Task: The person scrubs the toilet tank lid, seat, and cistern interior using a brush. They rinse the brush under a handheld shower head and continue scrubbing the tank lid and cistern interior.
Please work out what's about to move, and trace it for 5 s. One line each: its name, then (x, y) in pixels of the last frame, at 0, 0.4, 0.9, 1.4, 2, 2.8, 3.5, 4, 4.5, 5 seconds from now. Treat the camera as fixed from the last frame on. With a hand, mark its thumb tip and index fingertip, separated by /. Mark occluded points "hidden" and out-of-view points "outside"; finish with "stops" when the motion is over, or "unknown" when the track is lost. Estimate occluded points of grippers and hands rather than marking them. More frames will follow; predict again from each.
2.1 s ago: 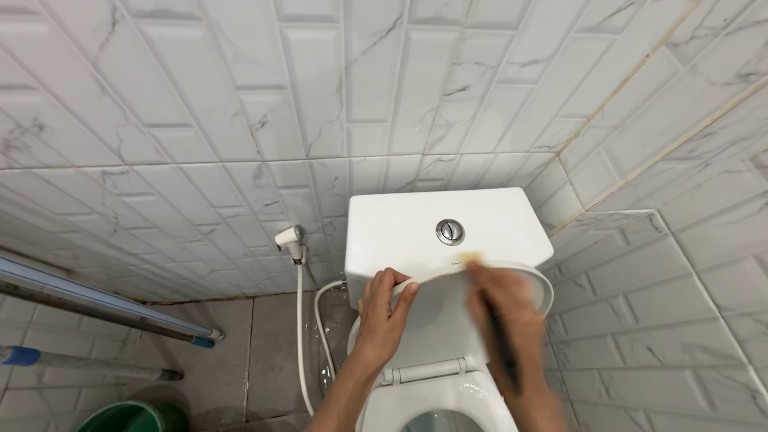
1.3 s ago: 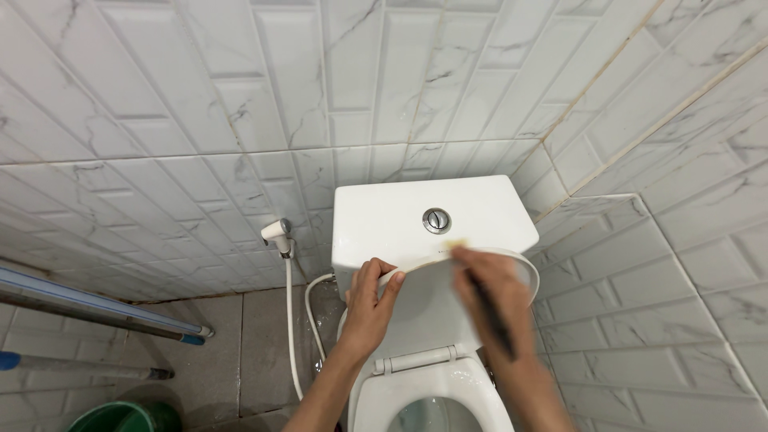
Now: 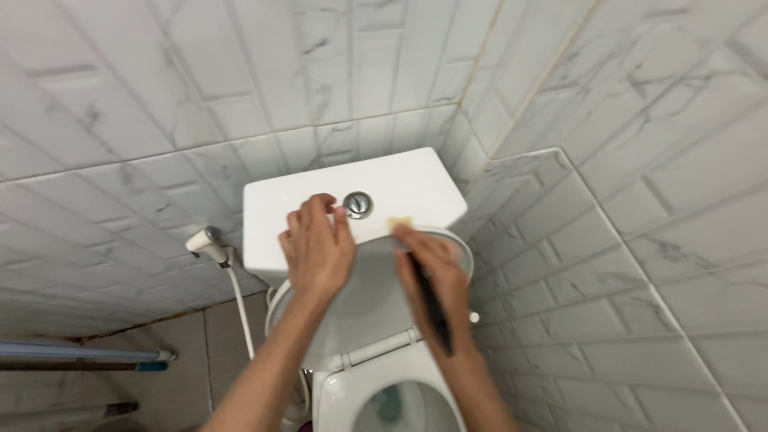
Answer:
black-handled brush with pale bristles: (425, 286) (469, 267) (443, 260) (435, 259) (382, 284) (327, 332) (573, 346) hidden hidden hidden
white toilet seat lid: (366, 295) (367, 296) (368, 293) (372, 290) (375, 291) (395, 282) (409, 314) stops
left hand: (341, 211)/(332, 204) (334, 211)/(329, 201) (334, 204)/(329, 196) (325, 198)/(322, 186) (277, 311)/(271, 302) (283, 307)/(266, 305) (329, 292)/(308, 241) unknown
right hand: (405, 255)/(405, 232) (445, 241)/(443, 228) (418, 236)/(416, 221) (400, 237)/(395, 220) (354, 262)/(349, 242) (311, 311)/(288, 284) (503, 280)/(473, 248) unknown

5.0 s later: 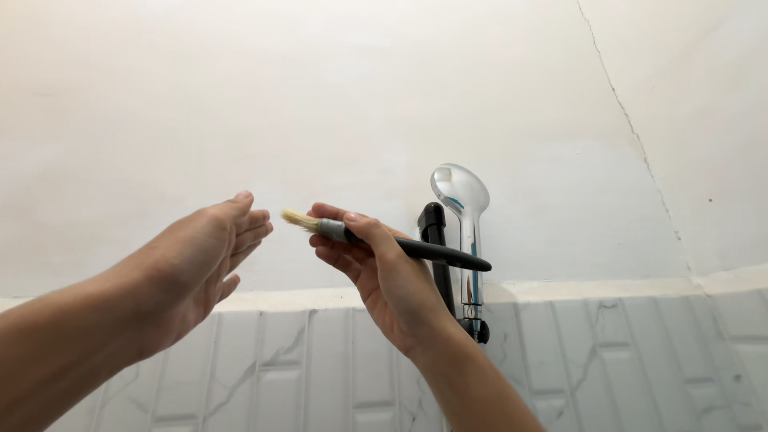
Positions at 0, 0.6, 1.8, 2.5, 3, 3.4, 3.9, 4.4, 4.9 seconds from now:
black-handled brush with pale bristles: (386, 241) (502, 246) outside (724, 422) outside outside outside outside outside
left hand: (243, 197)/(260, 218) (356, 181)/(358, 208) (574, 300)/(557, 290) (522, 370)/(513, 365) (519, 395)/(512, 387) (511, 401)/(507, 395) (517, 405)/(511, 395) (526, 401)/(518, 395) (552, 393)/(545, 387)
right hand: (354, 213)/(319, 213) (478, 211)/(428, 204) outside/(742, 341) (697, 416)/(698, 396) outside/(620, 409) (586, 429)/(575, 401) (598, 421)/(587, 392) (608, 428)/(599, 403) (621, 431)/(614, 406)

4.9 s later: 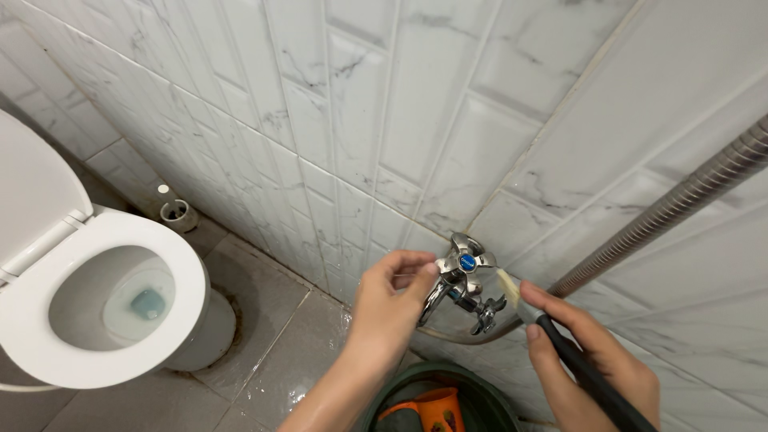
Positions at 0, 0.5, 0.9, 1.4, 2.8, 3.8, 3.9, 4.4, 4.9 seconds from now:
black-handled brush with pale bristles: (575, 358) (568, 359) (587, 360) (588, 363) (604, 373) (611, 378) (608, 377) (606, 379) (594, 377)
left hand: (435, 265)/(435, 258) (440, 253)/(440, 272) (415, 258)/(430, 268) (468, 240)/(456, 245) (467, 260)/(449, 256) (432, 300)/(428, 297) (439, 295)/(433, 293) (433, 316)/(424, 298) (425, 290)/(430, 289)
right hand: (527, 332)/(529, 295) (521, 327)/(524, 289) (537, 327)/(542, 287) (532, 327)/(535, 285) (539, 320)/(541, 283) (546, 330)/(547, 289) (543, 332)/(544, 291) (537, 328)/(539, 287) (525, 328)/(526, 288)

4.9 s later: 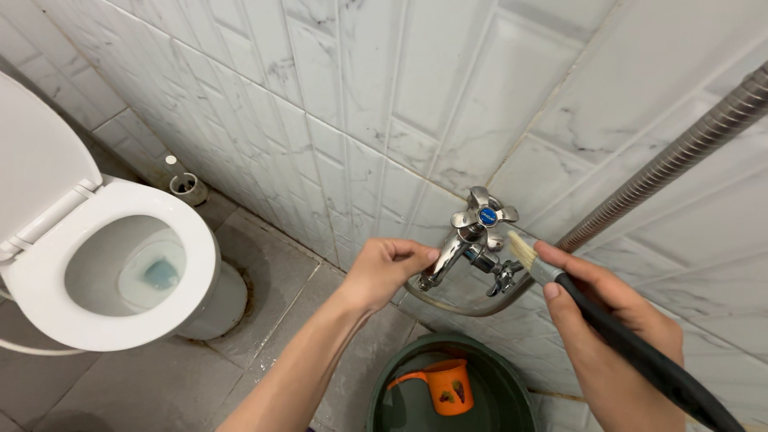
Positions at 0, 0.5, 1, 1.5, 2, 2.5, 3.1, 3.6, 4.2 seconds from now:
black-handled brush with pale bristles: (620, 337) (620, 335) (610, 342) (607, 347) (602, 356) (705, 397) outside outside outside
left hand: (437, 255)/(442, 254) (424, 289)/(426, 273) (403, 296)/(401, 293) (391, 290)/(409, 254) (388, 282)/(398, 257) (425, 281)/(419, 259) (433, 240)/(436, 230) (372, 230)/(410, 196) unknown
right hand: (546, 288)/(547, 247) (547, 287)/(547, 246) (540, 295)/(539, 255) (537, 300)/(536, 260) (534, 315)/(533, 282) (616, 334)/(618, 293) outside outside unknown

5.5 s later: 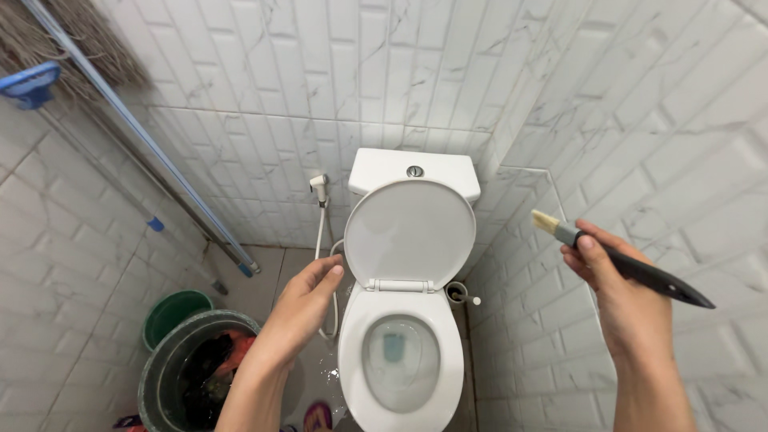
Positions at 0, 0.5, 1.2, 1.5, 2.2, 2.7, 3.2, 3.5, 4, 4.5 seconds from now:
black-handled brush with pale bristles: (623, 262) (535, 243) (483, 213) (449, 238) (439, 243) (456, 241) (472, 246) (465, 249) (458, 241) (471, 247)
white toilet seat lid: (409, 234) (420, 247) (411, 256) (413, 266) (412, 267) (415, 264) (413, 266) (415, 264) (410, 262) (408, 267)
left hand: (337, 271)/(341, 263) (388, 200)/(391, 188) (395, 243)/(402, 199) (390, 267)/(404, 218) (389, 275)/(403, 226) (391, 275)/(404, 227) (390, 280)/(403, 231) (398, 272)/(390, 226) (391, 266)/(383, 236) (391, 273)/(385, 243)
right hand: (585, 238)/(579, 223) (515, 225)/(511, 220) (468, 207)/(465, 202) (443, 234)/(444, 221) (444, 237)/(444, 224) (448, 241)/(450, 232) (457, 243)/(460, 234) (448, 245)/(451, 232) (446, 236)/(448, 224) (459, 238)/(459, 227)

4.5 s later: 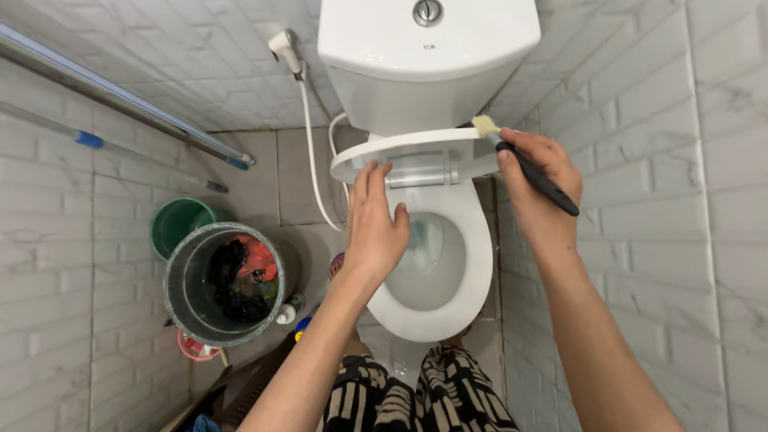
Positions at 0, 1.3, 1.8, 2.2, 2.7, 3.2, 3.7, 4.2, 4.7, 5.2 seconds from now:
black-handled brush with pale bristles: (526, 168) (474, 170) (410, 175) (408, 175) (373, 176) (385, 172) (442, 172) (528, 176) (586, 203) (607, 216)
white toilet seat lid: (426, 154) (429, 152) (429, 155) (423, 152) (419, 152) (421, 150) (425, 149) (431, 152) (437, 192) (437, 244)
left hand: (399, 209)/(387, 164) (368, 205)/(342, 161) (355, 211)/(326, 169) (354, 209)/(325, 168) (346, 202)/(318, 163) (347, 200)/(318, 162) (377, 197)/(352, 154) (428, 162)/(438, 130) (429, 222)/(434, 203) (449, 297)/(438, 279)
right hand: (507, 153)/(507, 133) (453, 164)/(458, 140) (399, 169)/(402, 144) (394, 170)/(396, 144) (363, 174)/(365, 149) (374, 170)/(375, 145) (431, 167)/(439, 138) (516, 167)/(522, 148) (575, 193)/(567, 182) (590, 204)/(574, 189)

